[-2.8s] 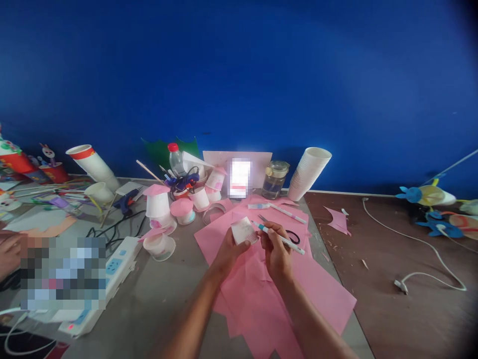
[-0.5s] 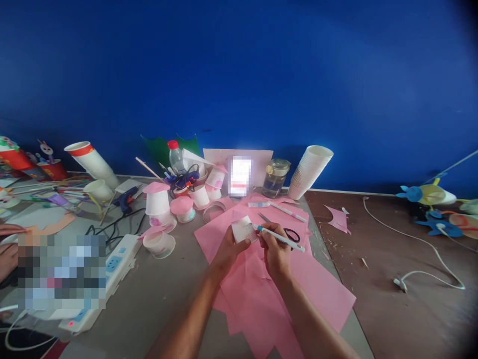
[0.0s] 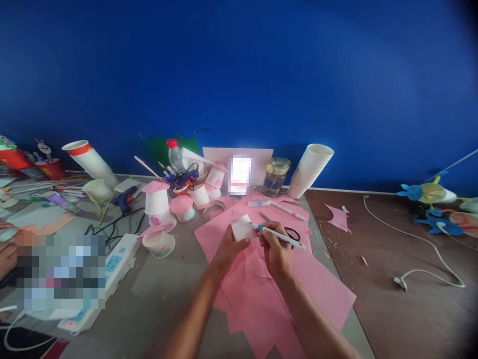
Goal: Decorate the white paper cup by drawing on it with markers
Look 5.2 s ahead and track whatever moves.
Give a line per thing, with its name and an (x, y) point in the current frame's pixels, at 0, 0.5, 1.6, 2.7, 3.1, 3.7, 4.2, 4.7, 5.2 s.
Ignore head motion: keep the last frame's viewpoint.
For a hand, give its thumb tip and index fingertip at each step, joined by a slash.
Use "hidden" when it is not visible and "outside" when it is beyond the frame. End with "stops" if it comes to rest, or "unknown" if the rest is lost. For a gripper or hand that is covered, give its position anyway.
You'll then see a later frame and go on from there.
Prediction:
white marker with blue tip: (282, 237) (281, 237) (281, 237) (281, 237) (284, 234) (269, 241) (270, 243) (267, 245) (271, 250)
left hand: (252, 237)/(247, 224) (251, 237)/(247, 225) (251, 237)/(247, 225) (251, 237)/(248, 225) (249, 235)/(245, 222) (245, 231)/(243, 223) (243, 231)/(243, 223) (247, 235)/(244, 222) (247, 235)/(243, 223)
right hand: (263, 230)/(262, 230) (263, 231)/(262, 230) (263, 231)/(262, 230) (264, 231)/(263, 230) (274, 223)/(269, 218) (258, 232)/(259, 220) (260, 232)/(259, 221) (259, 235)/(256, 228) (260, 238)/(254, 233)

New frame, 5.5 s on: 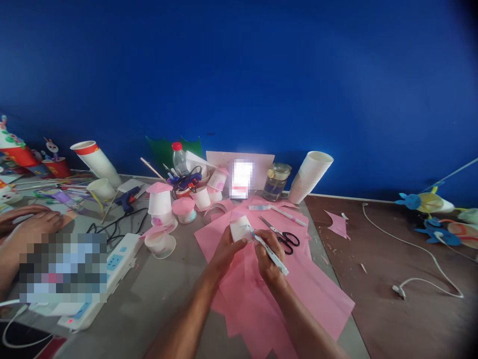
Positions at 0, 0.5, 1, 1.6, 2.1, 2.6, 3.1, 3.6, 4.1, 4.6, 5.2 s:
white marker with blue tip: (270, 253) (270, 253) (270, 253) (274, 246) (267, 243) (266, 242) (266, 241) (265, 242) (262, 245) (261, 248) (261, 250)
right hand: (260, 241)/(254, 235) (259, 241)/(254, 236) (260, 241)/(255, 236) (265, 233)/(263, 225) (258, 234)/(259, 223) (256, 235)/(258, 222) (253, 235)/(258, 220) (253, 235)/(259, 221) (250, 238)/(254, 225) stops

